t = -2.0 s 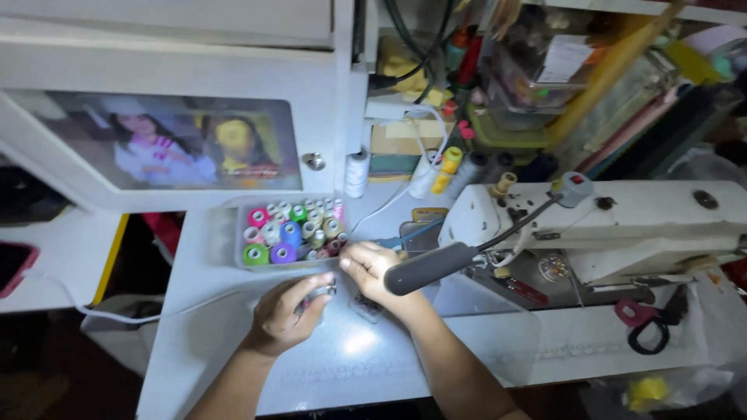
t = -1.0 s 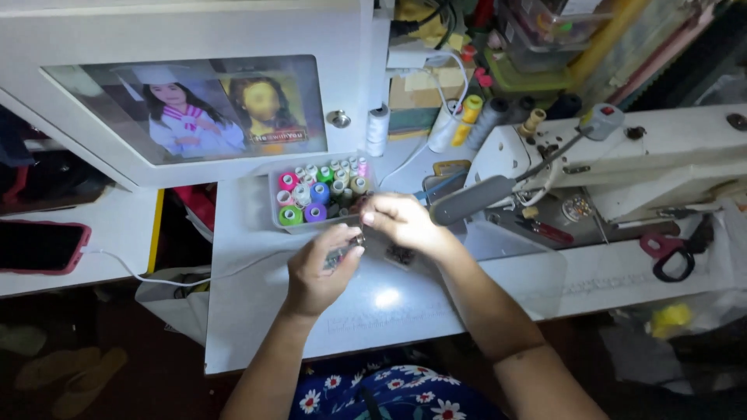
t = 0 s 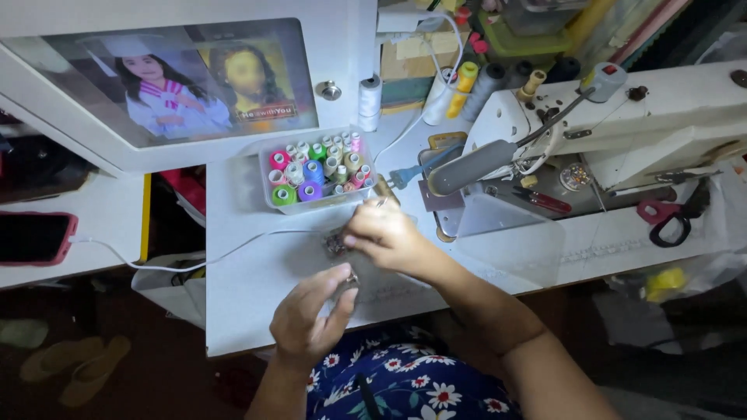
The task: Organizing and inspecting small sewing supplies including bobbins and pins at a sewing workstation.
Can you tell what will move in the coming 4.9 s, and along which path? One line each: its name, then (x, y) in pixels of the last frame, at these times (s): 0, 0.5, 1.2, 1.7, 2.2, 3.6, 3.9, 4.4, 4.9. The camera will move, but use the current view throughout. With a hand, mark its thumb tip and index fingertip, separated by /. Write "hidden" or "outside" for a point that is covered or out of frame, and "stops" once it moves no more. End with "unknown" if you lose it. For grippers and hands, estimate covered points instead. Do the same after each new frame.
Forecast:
small metal bobbin: (351, 279) (340, 269) (322, 261) (340, 261) (339, 239) (351, 178) (349, 180) (353, 181) (360, 186)
left hand: (353, 290)/(335, 279) (340, 282)/(327, 267) (322, 269)/(308, 259) (346, 269)/(330, 259) (342, 246)/(330, 233) (350, 184)/(336, 162) (349, 187)/(341, 170) (351, 187)/(346, 169) (359, 190)/(358, 176)
right hand: (344, 239)/(349, 242) (350, 253)/(350, 257) (340, 274)/(347, 278) (339, 257)/(347, 249) (348, 223)/(353, 225) (350, 164)/(354, 173) (355, 151)/(360, 164) (359, 183)/(367, 190) (370, 181)/(381, 192)

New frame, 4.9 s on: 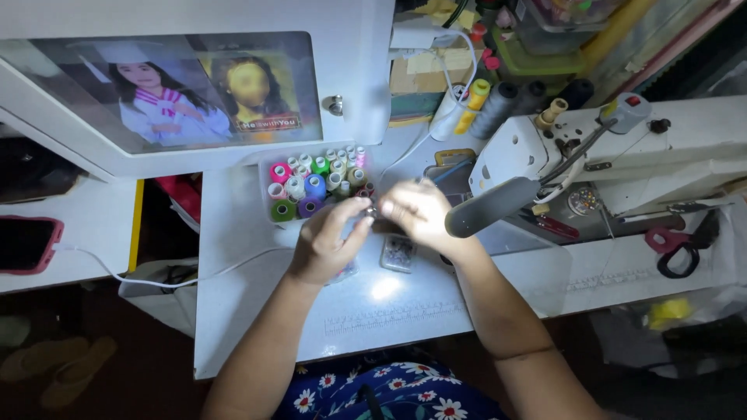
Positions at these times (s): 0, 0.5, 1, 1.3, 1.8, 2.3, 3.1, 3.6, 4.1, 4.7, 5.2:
small metal bobbin: (370, 211) (359, 199) (374, 210) (372, 211) (363, 207) (369, 211) (385, 205) (394, 198) (394, 205) (427, 219) (422, 234)
left hand: (368, 214)/(369, 201) (360, 202)/(355, 191) (371, 216)/(372, 203) (368, 217)/(367, 203) (360, 210)/(352, 194) (365, 216)/(344, 185) (380, 225)/(381, 218) (382, 227)/(388, 230) (392, 238)/(397, 241) (422, 203)/(430, 209) (418, 205)/(423, 216)
right hand: (379, 205)/(390, 216) (370, 234)/(385, 238) (376, 202)/(387, 211) (373, 195)/(379, 203) (364, 209)/(368, 219) (369, 215)/(364, 203) (389, 206)/(390, 204) (398, 200)/(395, 200) (400, 205)/(400, 206) (437, 215)/(433, 216) (417, 221)/(418, 209)

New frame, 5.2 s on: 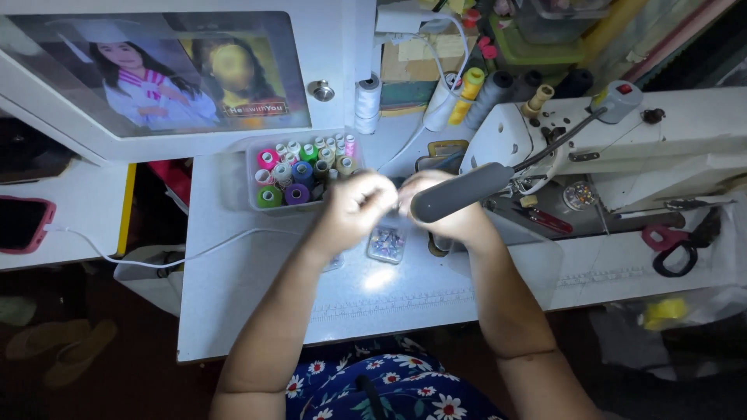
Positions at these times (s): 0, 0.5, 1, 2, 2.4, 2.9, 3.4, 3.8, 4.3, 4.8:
small metal bobbin: (401, 219) (392, 235) (398, 236) (395, 224) (404, 242) (435, 244) (436, 253) (445, 261) (461, 263) (414, 241)
brown thread spool: hidden hidden hidden (365, 240) (370, 272) (373, 257) (375, 250) (383, 244) (392, 241) (385, 253)
small clear pin box: (386, 244) (386, 244) (386, 244) (386, 244) (386, 244) (386, 244) (386, 244) (386, 244) (414, 236) (405, 236)
left hand: (396, 190)/(401, 201) (382, 197)/(385, 208) (387, 198)/(391, 208) (359, 250)/(361, 231) (357, 280)/(361, 277) (370, 297)/(349, 229) (384, 278)/(364, 235) (369, 270)/(373, 223) (406, 256)/(400, 229) (404, 257)/(410, 249)
right hand: (397, 207)/(398, 194) (393, 241)/(391, 233) (397, 239)/(397, 224) (399, 225)/(391, 211) (413, 241)/(405, 235) (445, 243)/(437, 230) (446, 254)/(439, 242) (455, 260)/(446, 246) (468, 267)/(459, 248) (415, 247)/(419, 232)

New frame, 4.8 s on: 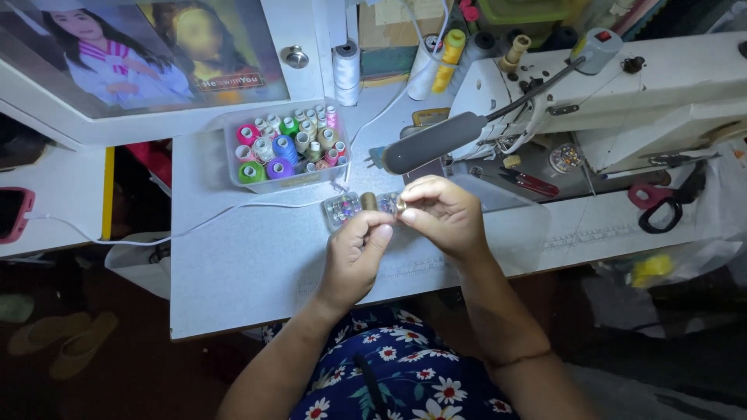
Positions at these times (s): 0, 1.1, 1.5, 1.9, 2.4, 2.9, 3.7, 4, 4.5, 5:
small metal bobbin: (400, 207) (395, 196) (391, 187) (391, 193) (389, 228) (393, 187) (384, 215) (383, 206) (379, 187) (370, 185)
left hand: (390, 223)/(396, 215) (388, 201)/(393, 207) (388, 205)/(391, 214) (391, 208)/(388, 215) (384, 204)/(382, 210) (385, 205)/(386, 213) (380, 199)/(377, 203) (380, 202)/(376, 207) (380, 196)/(382, 176) (370, 193)/(370, 183)
right hand: (402, 212)/(404, 197) (395, 203)/(398, 189) (400, 191)/(401, 182) (396, 195)/(395, 190) (389, 233)/(389, 220) (399, 191)/(398, 182) (388, 223)/(388, 212) (384, 213)/(383, 206) (384, 195)/(385, 178) (408, 129)/(405, 125)

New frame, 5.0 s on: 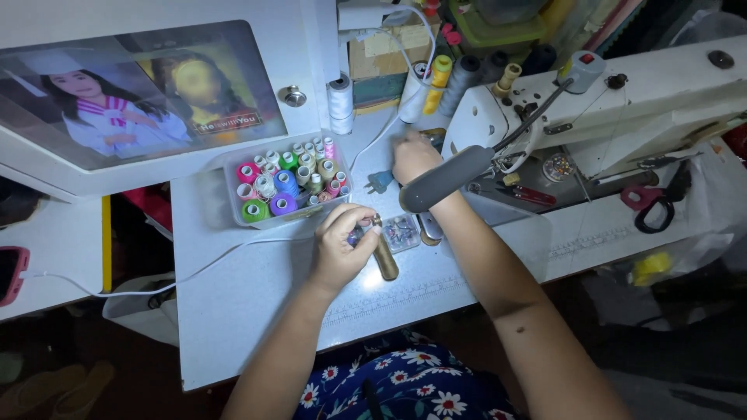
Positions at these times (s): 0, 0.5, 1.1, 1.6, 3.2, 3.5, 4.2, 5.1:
small metal bobbin: (377, 219) (378, 221) (378, 224) (381, 225) (362, 283) (362, 283) hidden (344, 204)
left hand: (376, 225)/(375, 215) (381, 227)/(377, 216) (380, 230)/(377, 220) (383, 231)/(381, 221) (362, 241)/(368, 228) (358, 265)/(358, 251) (359, 297)/(358, 285) (344, 211)/(337, 196)
right hand: (403, 154)/(399, 150) (370, 132)/(366, 120) (365, 154)/(351, 149) (394, 155)/(386, 146) (550, 267)/(546, 269) (637, 355)/(653, 344) (482, 293)/(491, 253) (358, 223)/(350, 228)

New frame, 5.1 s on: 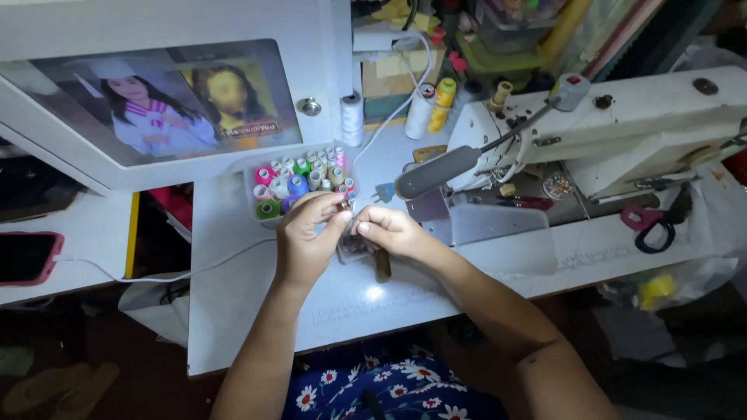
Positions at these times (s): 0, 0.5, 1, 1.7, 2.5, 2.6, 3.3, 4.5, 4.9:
small metal bobbin: (345, 204) (345, 196) (324, 186) (344, 200) (344, 198) (361, 212) (355, 215) stops
left hand: (346, 213)/(341, 198) (343, 203)/(343, 189) (331, 199)/(327, 186) (350, 208)/(349, 198) (345, 206)/(344, 196) (361, 216)/(360, 204) (353, 217)/(354, 209) stops
right hand: (359, 226)/(352, 232) (351, 193)/(350, 201) (349, 221)/(356, 230) (351, 229)/(357, 237) (353, 205)/(357, 217) (356, 195)/(362, 211) (361, 189)/(360, 202) (355, 199)/(357, 214) (357, 204)/(357, 216)

